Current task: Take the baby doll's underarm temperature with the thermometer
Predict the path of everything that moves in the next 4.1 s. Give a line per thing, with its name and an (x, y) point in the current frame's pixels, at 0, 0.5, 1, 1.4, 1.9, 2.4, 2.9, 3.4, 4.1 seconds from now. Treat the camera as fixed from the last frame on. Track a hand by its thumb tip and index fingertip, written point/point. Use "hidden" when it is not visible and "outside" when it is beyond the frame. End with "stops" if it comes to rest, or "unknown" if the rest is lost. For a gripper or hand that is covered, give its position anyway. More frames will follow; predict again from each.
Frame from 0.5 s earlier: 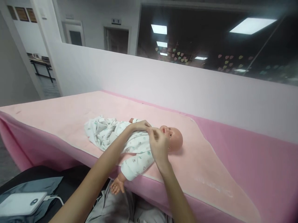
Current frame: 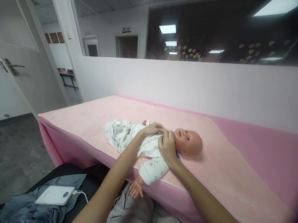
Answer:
left hand: (164, 131)/(166, 132) (166, 133)/(167, 134) (165, 137)/(165, 136) (164, 138)/(166, 137) (164, 137)/(167, 136) (164, 135)/(165, 134) (165, 134)/(165, 135) (164, 132)/(164, 135) (154, 135)/(155, 136)
right hand: (164, 136)/(159, 130) (169, 135)/(166, 133) (168, 134)/(166, 133) (168, 136)/(165, 134) (169, 136)/(164, 133) (168, 138)/(163, 133) (168, 137)/(164, 132) (166, 138)/(162, 133) (155, 139)/(155, 139)

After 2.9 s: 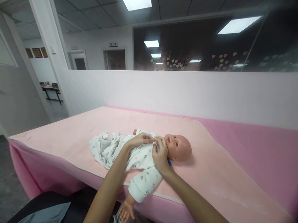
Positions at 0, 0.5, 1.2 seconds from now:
left hand: (154, 142)/(154, 142) (153, 140)/(154, 143) (143, 144)/(144, 145)
right hand: (156, 144)/(152, 140) (155, 145)/(150, 141) (144, 148)/(144, 148)

